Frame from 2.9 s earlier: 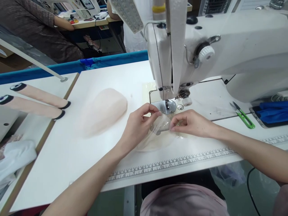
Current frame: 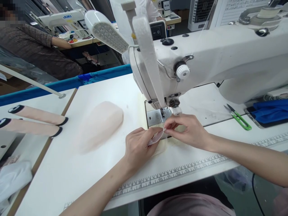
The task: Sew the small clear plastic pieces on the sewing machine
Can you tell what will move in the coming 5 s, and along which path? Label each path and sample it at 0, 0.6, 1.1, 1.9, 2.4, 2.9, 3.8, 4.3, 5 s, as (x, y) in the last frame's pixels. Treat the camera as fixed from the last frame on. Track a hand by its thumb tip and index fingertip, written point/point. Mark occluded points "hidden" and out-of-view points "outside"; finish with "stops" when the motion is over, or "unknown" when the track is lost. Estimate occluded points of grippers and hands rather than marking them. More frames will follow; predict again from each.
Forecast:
sheer clear plastic piece: (158, 138) (159, 142) (161, 147) (163, 137) (167, 132) (166, 132) (165, 130) stops
left hand: (159, 133)/(161, 133) (163, 136)/(161, 134) (163, 139)/(165, 137) (163, 135)/(163, 129) (163, 137)/(169, 130) (162, 136)/(170, 130) (161, 133)/(170, 123) (162, 131)/(170, 121) (163, 129)/(168, 120)
right hand: (166, 131)/(164, 131) (169, 133)/(165, 136) (172, 146)/(172, 151) (168, 128)/(167, 131) (168, 121)/(168, 125) (168, 122)/(165, 115) (177, 122)/(171, 123) (176, 120)/(171, 121) (176, 118)/(170, 117)

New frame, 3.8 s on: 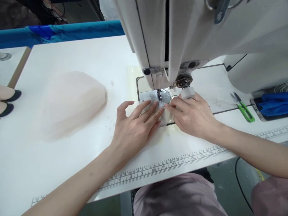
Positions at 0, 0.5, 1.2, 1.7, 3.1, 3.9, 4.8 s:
sheer clear plastic piece: (161, 117) (162, 116) (163, 115) (160, 113) (160, 111) (161, 105) (159, 101)
left hand: (157, 120)/(169, 109) (158, 118)/(169, 107) (159, 115)/(166, 106) (156, 127)/(157, 119) (156, 124)/(166, 115) (154, 117)/(166, 110) (155, 114)/(163, 107)
right hand: (177, 109)/(168, 109) (176, 107)/(169, 107) (177, 104)/(168, 102) (173, 108)/(169, 114) (174, 109)/(170, 117) (173, 105)/(164, 106) (174, 102)/(164, 103)

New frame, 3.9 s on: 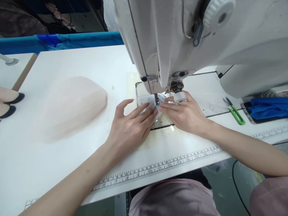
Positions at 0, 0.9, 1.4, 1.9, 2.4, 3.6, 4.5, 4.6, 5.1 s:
sheer clear plastic piece: (158, 108) (156, 105) (156, 105) (157, 114) (156, 107) stops
left hand: (151, 119)/(163, 113) (152, 116)/(160, 110) (152, 114)/(159, 108) (154, 121)/(152, 112) (145, 113)/(157, 106) (150, 118)/(160, 109) (153, 121)/(160, 113) (153, 122)/(160, 113) (153, 119)/(159, 111)
right hand: (169, 108)/(160, 109) (170, 106)/(161, 106) (171, 106)/(161, 104) (175, 106)/(166, 109) (163, 117)/(161, 114) (164, 111)/(162, 102) (168, 110)/(164, 113) stops

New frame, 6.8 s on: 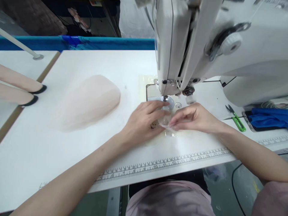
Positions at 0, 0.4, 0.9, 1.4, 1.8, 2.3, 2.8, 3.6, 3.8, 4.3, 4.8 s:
sheer clear plastic piece: (166, 125) (162, 120) (156, 125) (142, 138) (121, 147) (74, 136) (97, 100) hidden hidden hidden hidden
sheer clear plastic piece: hidden hidden hidden hidden hidden hidden hidden hidden (210, 115) (206, 130) (201, 145)
left hand: (166, 122)/(168, 115) (159, 122)/(152, 123) (143, 119)/(136, 122) (140, 184)/(147, 184) (105, 145)/(107, 120) (44, 107)/(61, 117) (80, 78)/(87, 81) (59, 103)/(67, 96) (119, 132)/(126, 129) (195, 136)/(197, 127) (187, 126)/(182, 133)
right hand: (173, 124)/(168, 121) (179, 131)/(171, 119) (166, 129)/(169, 131) (141, 119)/(134, 123) (121, 128)/(122, 126) (93, 118)/(88, 111) (112, 92)/(105, 83) (191, 124)/(181, 121) (217, 117)/(209, 109) (216, 135)/(209, 127) (220, 138)/(218, 148)

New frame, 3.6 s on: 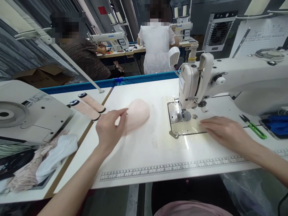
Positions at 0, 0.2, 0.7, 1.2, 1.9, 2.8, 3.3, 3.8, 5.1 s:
sheer clear plastic piece: hidden (225, 122) (223, 134) (219, 142) (219, 152) (192, 131) (191, 130) (190, 131) (190, 127)
left hand: (126, 115)/(129, 111) (156, 134)/(162, 130) (214, 140)/(215, 132) (206, 127)/(202, 133) (215, 143)/(211, 152) (191, 124)/(188, 126) (186, 126)/(185, 127) (188, 125)/(187, 127) (187, 128)/(192, 125)
right hand: (209, 129)/(200, 127) (233, 123)/(224, 118) (235, 139)/(226, 132) (235, 135)/(236, 147) (212, 136)/(227, 144) (195, 125)/(194, 126) (194, 124)/(198, 125) (194, 127)/(191, 124) (189, 118)/(189, 119)

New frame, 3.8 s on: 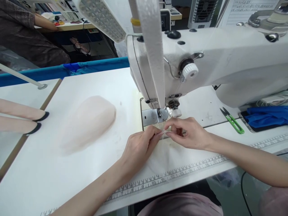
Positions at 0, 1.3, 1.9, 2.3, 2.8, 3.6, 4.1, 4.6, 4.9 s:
sheer clear plastic piece: (163, 140) (166, 131) (165, 132) (165, 131) (164, 129) (164, 133) (163, 120) (164, 134) (162, 132)
left hand: (160, 134)/(159, 136) (160, 135)/(166, 130) (160, 135)/(165, 126) (159, 133)/(165, 124) (160, 131)/(164, 123) (156, 137)/(157, 138) (161, 125)/(155, 132) (162, 136)/(159, 138) (157, 141)/(166, 133)
right hand: (168, 134)/(164, 131) (165, 119)/(165, 120) (167, 122)/(167, 120) (167, 121)/(166, 118) (168, 120)/(165, 116) (178, 137)/(178, 141) (171, 119)/(167, 118) (169, 132)/(168, 133) (172, 133)/(170, 138)

